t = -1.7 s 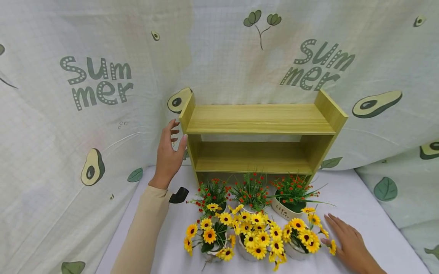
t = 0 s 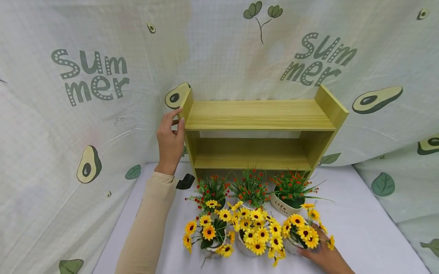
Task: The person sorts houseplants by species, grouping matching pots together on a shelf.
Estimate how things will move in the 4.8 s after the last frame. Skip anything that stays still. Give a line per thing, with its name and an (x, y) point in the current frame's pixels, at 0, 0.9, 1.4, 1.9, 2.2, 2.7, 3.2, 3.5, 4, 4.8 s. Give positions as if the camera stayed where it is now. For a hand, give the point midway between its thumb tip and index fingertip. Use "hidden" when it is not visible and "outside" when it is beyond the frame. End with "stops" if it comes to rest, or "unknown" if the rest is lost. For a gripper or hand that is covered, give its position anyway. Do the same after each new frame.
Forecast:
yellow sunflowers in white ribbed pot: (300, 235) (308, 238) (327, 218) (335, 173) (333, 149) (320, 97) (310, 89) stops
right hand: (309, 242) (312, 241) (330, 216) (334, 175) (334, 151) (326, 101) (317, 91) (320, 91) (327, 93) (342, 137)

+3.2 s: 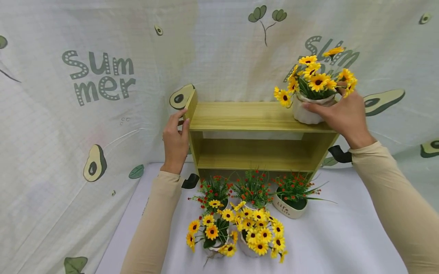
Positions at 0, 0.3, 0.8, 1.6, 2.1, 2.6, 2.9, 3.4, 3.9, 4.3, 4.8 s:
red-flowered plant in oval 'Life' pot: (293, 196) (293, 196) (293, 196) (293, 196) (293, 196) (293, 196) (293, 196) (293, 196) (293, 194) (301, 197) (313, 194)
right hand: (320, 93) (323, 93) (329, 95) (345, 138) (348, 190) (320, 211) (313, 214) (302, 209) (301, 205) (310, 208) (324, 205)

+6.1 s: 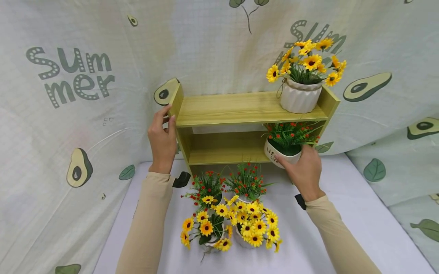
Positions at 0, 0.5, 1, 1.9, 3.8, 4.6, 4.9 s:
dense yellow sunflowers in white ribbed pot: (252, 225) (252, 225) (252, 225) (252, 225) (259, 235) (254, 211) (251, 193)
right hand: (291, 152) (287, 147) (287, 144) (276, 217) (265, 223) (260, 196) (258, 179)

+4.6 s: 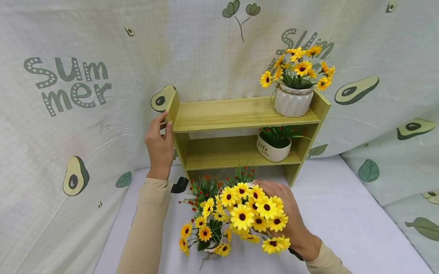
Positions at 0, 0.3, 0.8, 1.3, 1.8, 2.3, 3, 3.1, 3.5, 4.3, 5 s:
dense yellow sunflowers in white ribbed pot: (251, 213) (248, 195) (245, 149) (243, 103) (246, 85) stops
red-flowered plant in round white pot: (242, 180) (242, 180) (242, 180) (242, 180) (242, 180) (242, 180) (242, 180) (242, 180) (242, 180) (242, 180) (241, 191)
right hand: (257, 198) (254, 182) (255, 136) (251, 101) (244, 91) (251, 87) (259, 121) (261, 147) (270, 190) (255, 204) (248, 199)

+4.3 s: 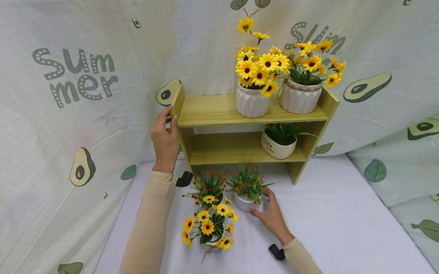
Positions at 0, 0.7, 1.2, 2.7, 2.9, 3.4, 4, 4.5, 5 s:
red-flowered plant in round white pot: (248, 188) (248, 188) (248, 187) (256, 170) (249, 159) (243, 145) (241, 142) stops
right hand: (259, 200) (252, 196) (251, 195) (261, 179) (257, 169) (247, 151) (242, 145) (244, 142) (247, 144)

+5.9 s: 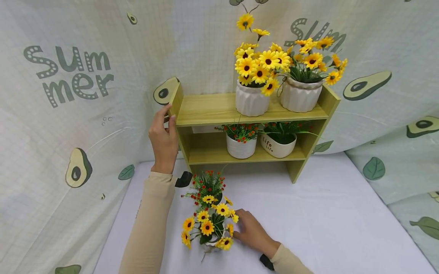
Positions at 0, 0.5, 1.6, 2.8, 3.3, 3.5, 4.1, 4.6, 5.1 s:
yellow sunflowers in white ribbed pot: (210, 226) (210, 227) hidden hidden hidden hidden (197, 87) (199, 83) (200, 83)
right hand: (231, 226) (215, 237) unknown

